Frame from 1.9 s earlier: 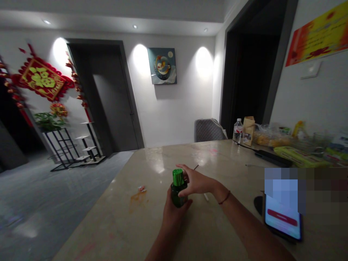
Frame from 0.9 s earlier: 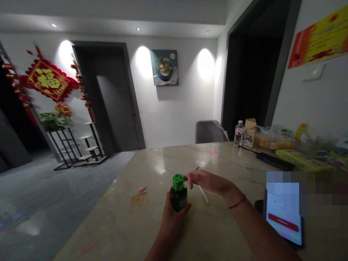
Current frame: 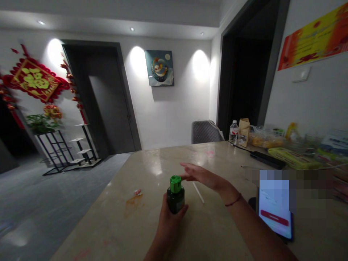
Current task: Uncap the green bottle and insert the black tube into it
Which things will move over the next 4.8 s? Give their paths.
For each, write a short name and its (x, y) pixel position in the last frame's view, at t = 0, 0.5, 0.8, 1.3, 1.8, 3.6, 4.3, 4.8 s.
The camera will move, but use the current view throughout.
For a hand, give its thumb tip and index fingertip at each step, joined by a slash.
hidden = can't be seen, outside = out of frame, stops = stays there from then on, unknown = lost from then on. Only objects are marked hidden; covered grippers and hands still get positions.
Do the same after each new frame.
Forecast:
green bottle with shiny cap: (176, 196) (173, 196) (166, 187) (170, 178) (170, 178) (175, 176) (189, 178) (189, 178)
thin black tube: (189, 173) (189, 173) (189, 173) (189, 173) (177, 185) (198, 182) stops
left hand: (185, 204)/(174, 190) (183, 204)/(171, 192) (170, 198)/(155, 190) (155, 195)/(155, 195) (152, 196)/(155, 197) (151, 197)/(158, 199) (172, 208)/(175, 216) (178, 214)/(179, 223)
right hand: (184, 168)/(179, 164) (171, 199)/(169, 184) (163, 182)/(164, 176) (168, 178)/(168, 171) (176, 195)/(176, 178) (173, 184)/(179, 175) (209, 192)/(208, 200) (210, 199)/(211, 207)

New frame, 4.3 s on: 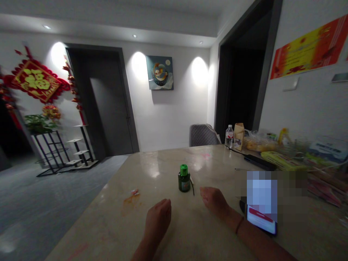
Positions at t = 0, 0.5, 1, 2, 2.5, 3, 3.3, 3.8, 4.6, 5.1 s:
green bottle with shiny cap: (184, 179) (184, 179) (184, 179) (184, 179) (183, 180) (184, 182) (186, 191) (192, 211) (191, 210) (190, 207)
left hand: (168, 206)/(170, 213) (173, 211)/(174, 220) (180, 210)/(172, 222) (174, 211)/(171, 223) (173, 211)/(170, 223) (173, 211)/(171, 222) (174, 210)/(171, 222) (174, 211)/(171, 222) (199, 230)/(188, 198) (199, 218)/(188, 199)
right hand: (203, 192)/(202, 199) (203, 197)/(204, 205) (202, 200)/(210, 207) (185, 175)/(192, 171) (179, 176)/(186, 168) (180, 188)/(185, 175) (182, 199)/(186, 182) (188, 224)/(191, 197) (207, 195)/(202, 187) (208, 190)/(204, 187)

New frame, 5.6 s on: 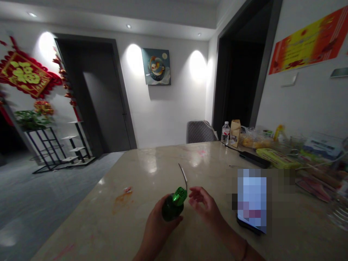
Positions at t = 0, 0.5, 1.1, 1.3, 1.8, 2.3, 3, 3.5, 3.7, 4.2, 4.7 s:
green bottle with shiny cap: (174, 205) (183, 212) (183, 211) (182, 213) (181, 211) (183, 211) stops
left hand: (178, 219)/(171, 197) (185, 230)/(180, 204) (186, 228)/(181, 203) (186, 227)/(181, 203) (186, 227)/(179, 202) (188, 228)/(181, 203) (190, 229)/(183, 204) stops
right hand: (190, 200)/(190, 192) (187, 207)/(187, 196) (193, 214)/(190, 190) (187, 214)/(190, 191) (189, 212)/(188, 193) (188, 212)/(189, 194) (188, 211)/(191, 191) (190, 211)/(192, 192) (194, 211)/(194, 194) (190, 216)/(192, 193) (187, 214)/(192, 194)

